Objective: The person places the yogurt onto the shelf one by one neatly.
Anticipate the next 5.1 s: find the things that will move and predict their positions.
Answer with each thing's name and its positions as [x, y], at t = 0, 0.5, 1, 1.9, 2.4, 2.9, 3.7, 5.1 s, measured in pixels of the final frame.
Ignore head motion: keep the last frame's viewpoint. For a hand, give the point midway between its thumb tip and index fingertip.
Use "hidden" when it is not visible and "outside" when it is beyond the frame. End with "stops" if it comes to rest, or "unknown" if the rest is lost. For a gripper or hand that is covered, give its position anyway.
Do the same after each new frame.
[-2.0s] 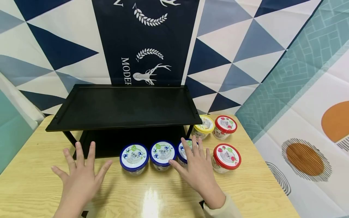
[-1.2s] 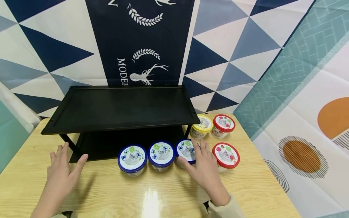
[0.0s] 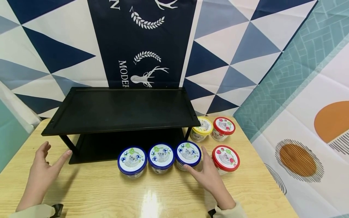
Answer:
right hand: [199, 154] [201, 157] [200, 159] [193, 160] [194, 160] [193, 159] [194, 158] [196, 157]

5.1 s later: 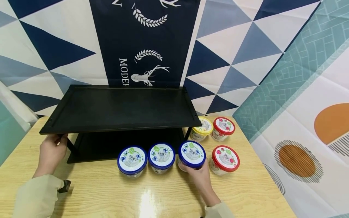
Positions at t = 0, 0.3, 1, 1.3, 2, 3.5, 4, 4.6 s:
blue-lidded yogurt tub: [191, 156] [194, 155] [196, 153] [197, 152] [194, 145] [181, 134] [177, 130] [173, 127]
right hand: [196, 157] [200, 156] [201, 154] [202, 152] [199, 145] [187, 135] [183, 131] [180, 127]

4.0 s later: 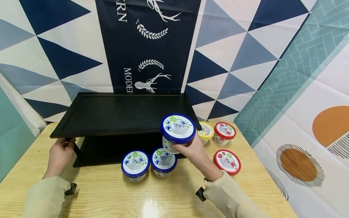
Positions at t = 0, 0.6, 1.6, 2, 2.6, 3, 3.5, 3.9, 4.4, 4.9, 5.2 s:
blue-lidded yogurt tub: [178, 133] [174, 130] [170, 125] [170, 124] [165, 119] [161, 116] [156, 114] [153, 113] [145, 113] [139, 113] [134, 113]
right hand: [183, 134] [180, 130] [177, 124] [176, 123] [171, 118] [167, 115] [162, 113] [159, 111] [152, 111] [145, 111] [140, 110]

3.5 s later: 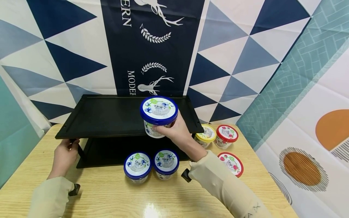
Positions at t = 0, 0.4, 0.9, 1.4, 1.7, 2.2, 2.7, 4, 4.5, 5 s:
blue-lidded yogurt tub: [159, 116] [156, 115] [148, 115] [142, 115] [137, 114] [132, 114] [128, 112] [119, 111] [117, 112] [115, 111]
right hand: [165, 115] [162, 113] [155, 112] [148, 113] [143, 112] [139, 111] [135, 110] [126, 108] [124, 108] [122, 108]

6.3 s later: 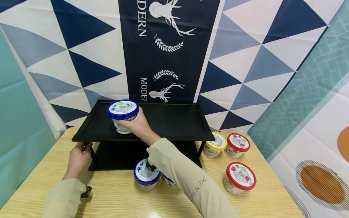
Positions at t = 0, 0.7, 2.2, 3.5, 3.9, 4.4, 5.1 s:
right hand: [131, 112] [129, 111] [137, 112] [195, 138] [203, 149] [206, 157] [205, 161]

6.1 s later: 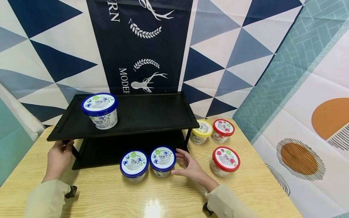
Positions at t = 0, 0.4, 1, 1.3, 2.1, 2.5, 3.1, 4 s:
right hand: [180, 159] [177, 159] [174, 160] [173, 161] stops

